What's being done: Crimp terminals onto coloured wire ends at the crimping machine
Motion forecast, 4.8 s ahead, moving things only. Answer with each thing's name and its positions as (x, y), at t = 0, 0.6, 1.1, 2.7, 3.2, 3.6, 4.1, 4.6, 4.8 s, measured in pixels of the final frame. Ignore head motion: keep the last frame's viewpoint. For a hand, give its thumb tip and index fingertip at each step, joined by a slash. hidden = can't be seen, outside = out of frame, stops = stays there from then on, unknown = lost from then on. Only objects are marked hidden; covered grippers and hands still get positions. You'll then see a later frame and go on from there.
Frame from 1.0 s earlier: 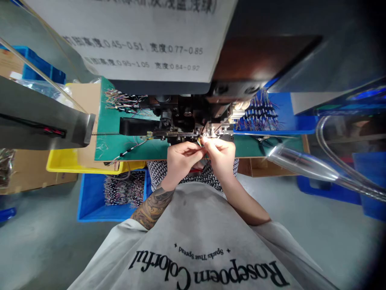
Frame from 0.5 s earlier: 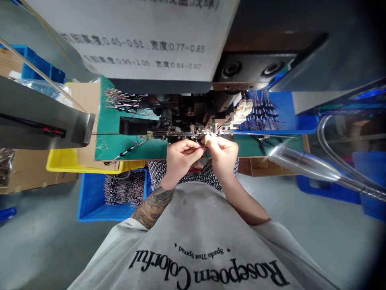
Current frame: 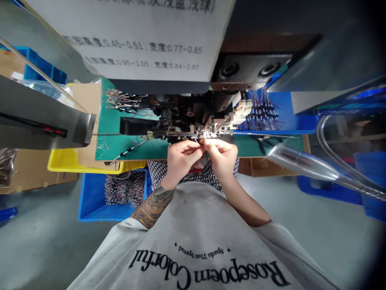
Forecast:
coloured wire harness with black sleeve: (201, 146) (200, 145) (201, 145) (307, 141) (292, 123) (285, 114) (281, 116) hidden hidden
coloured wire harness with black sleeve: (126, 152) (126, 152) (126, 152) (126, 152) (126, 152) (132, 147) (128, 147) (185, 174) (204, 163)
right hand: (206, 141)/(200, 143) (204, 140)/(199, 144) (206, 136)/(202, 144) (275, 137)/(268, 151) unknown

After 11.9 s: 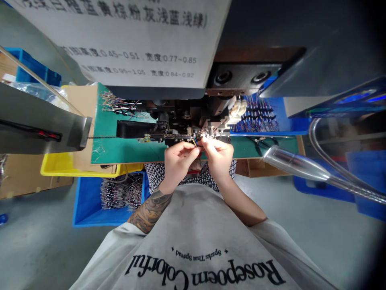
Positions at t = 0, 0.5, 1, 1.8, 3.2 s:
coloured wire harness with black sleeve: (198, 147) (199, 147) (198, 147) (199, 147) (189, 168)
left hand: (200, 148)/(198, 152) (203, 149)/(200, 153) (202, 148)/(200, 151) (202, 147)/(199, 151) (188, 167)/(186, 165)
right hand: (203, 138)/(197, 147) (203, 139)/(198, 148) (200, 142)/(197, 150) (203, 138)/(198, 147) (197, 174)/(188, 171)

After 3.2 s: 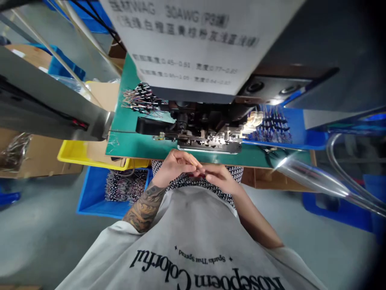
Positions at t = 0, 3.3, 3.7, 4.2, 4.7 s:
coloured wire harness with black sleeve: hidden (147, 145) (183, 163) (208, 166) (209, 153)
left hand: (197, 168)/(195, 166) (151, 144)/(153, 144) (185, 173)/(183, 172) (209, 170)/(207, 169) (213, 154)/(209, 156)
right hand: (205, 176)/(196, 173) (247, 163)/(246, 160) (206, 164)/(201, 162) (211, 151)/(208, 155) (213, 147)/(207, 151)

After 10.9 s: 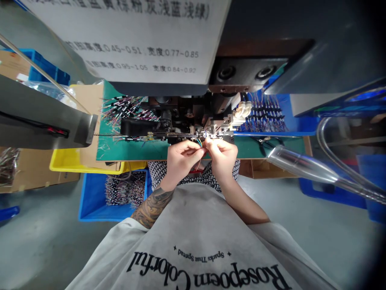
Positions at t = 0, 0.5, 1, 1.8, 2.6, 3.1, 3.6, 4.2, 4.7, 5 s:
coloured wire harness with black sleeve: hidden hidden hidden hidden hidden (129, 139) (131, 141) (193, 163) (200, 157) (201, 160)
left hand: (206, 150)/(201, 153) (208, 149)/(203, 152) (203, 147)/(201, 150) (209, 151)/(204, 150) (150, 149)/(150, 149) (134, 140)/(129, 136) (132, 142)/(131, 139) (190, 168)/(190, 165) (199, 167)/(198, 163) (201, 168)/(199, 162)

